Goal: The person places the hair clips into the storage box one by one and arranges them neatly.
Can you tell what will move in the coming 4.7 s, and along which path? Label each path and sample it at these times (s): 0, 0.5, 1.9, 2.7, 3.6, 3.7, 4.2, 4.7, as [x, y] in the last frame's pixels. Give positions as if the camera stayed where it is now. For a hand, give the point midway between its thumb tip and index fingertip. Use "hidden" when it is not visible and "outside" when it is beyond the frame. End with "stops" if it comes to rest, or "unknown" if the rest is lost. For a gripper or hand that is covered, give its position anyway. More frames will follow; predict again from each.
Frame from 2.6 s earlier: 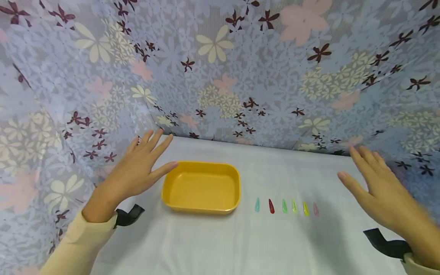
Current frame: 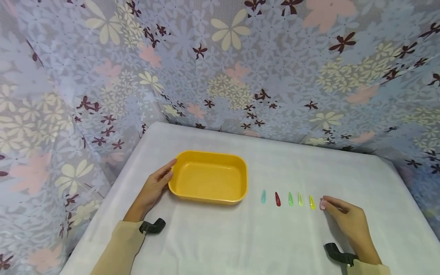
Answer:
pink hair clip: [322, 204] [309, 190] [241, 181] [204, 187] [182, 194] [183, 194] [185, 192] [186, 191]
left hand: [181, 166] [183, 165] [181, 178] stops
right hand: [326, 197] [312, 184] [245, 175] [207, 182] [186, 188] [187, 189] [188, 181] [237, 164]

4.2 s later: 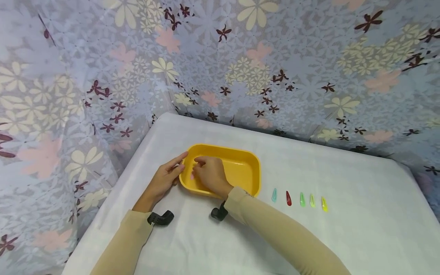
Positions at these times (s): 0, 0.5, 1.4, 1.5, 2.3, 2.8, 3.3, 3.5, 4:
yellow hair clip: [324, 204] [324, 204] [324, 204] [324, 204] hidden hidden [329, 192] stops
right hand: [200, 163] [251, 148] [334, 191] [334, 192] [330, 191] [331, 188] [333, 186] [335, 186] [336, 184]

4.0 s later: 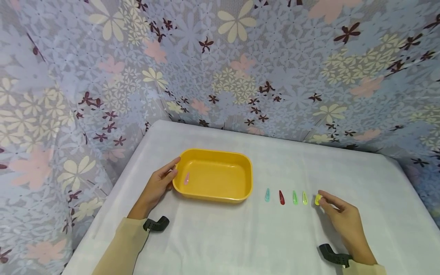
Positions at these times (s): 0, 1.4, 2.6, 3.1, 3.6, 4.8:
yellow hair clip: [318, 199] [270, 179] [221, 172] [203, 173] [196, 177] [196, 178]
right hand: [323, 194] [274, 173] [226, 168] [207, 169] [201, 173] [202, 173]

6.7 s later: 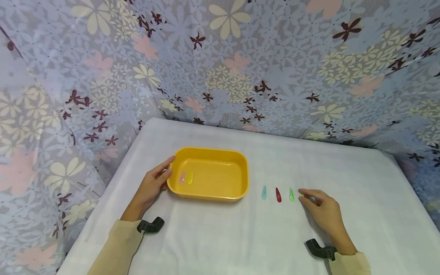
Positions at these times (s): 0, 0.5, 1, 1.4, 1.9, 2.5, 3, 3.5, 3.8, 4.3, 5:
pale lime hair clip: [300, 196] [301, 194] [302, 194] [301, 195] [303, 196] [298, 185] [273, 174] [244, 167] [226, 168] [203, 174] [197, 178]
right hand: [305, 193] [305, 192] [305, 192] [306, 191] [307, 191] [301, 182] [278, 170] [249, 164] [231, 165] [209, 171] [202, 177]

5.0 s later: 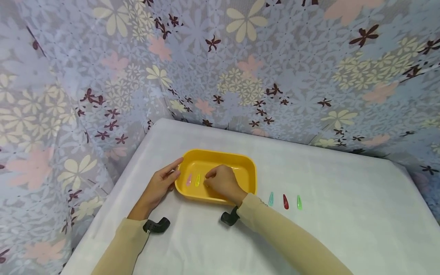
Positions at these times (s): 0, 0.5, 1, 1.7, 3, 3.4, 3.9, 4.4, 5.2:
green hair clip: [299, 202] [299, 202] [299, 202] [299, 202] hidden [301, 201] [301, 201] [289, 186] [235, 171]
right hand: [211, 179] [209, 179] [213, 173] [304, 179] [303, 201] [305, 199] [306, 195] [293, 182] [239, 168]

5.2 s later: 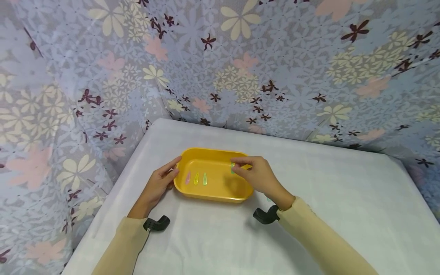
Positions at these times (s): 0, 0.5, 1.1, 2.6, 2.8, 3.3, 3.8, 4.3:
green hair clip: [233, 167] [218, 172] [211, 177] stops
dark red hair clip: [284, 197] [284, 197] [284, 197] [284, 197] [284, 197] [285, 195] [284, 194] [289, 188]
right hand: [237, 164] [220, 168] [215, 176] [289, 189] [290, 190] [289, 192] [288, 192] [293, 185]

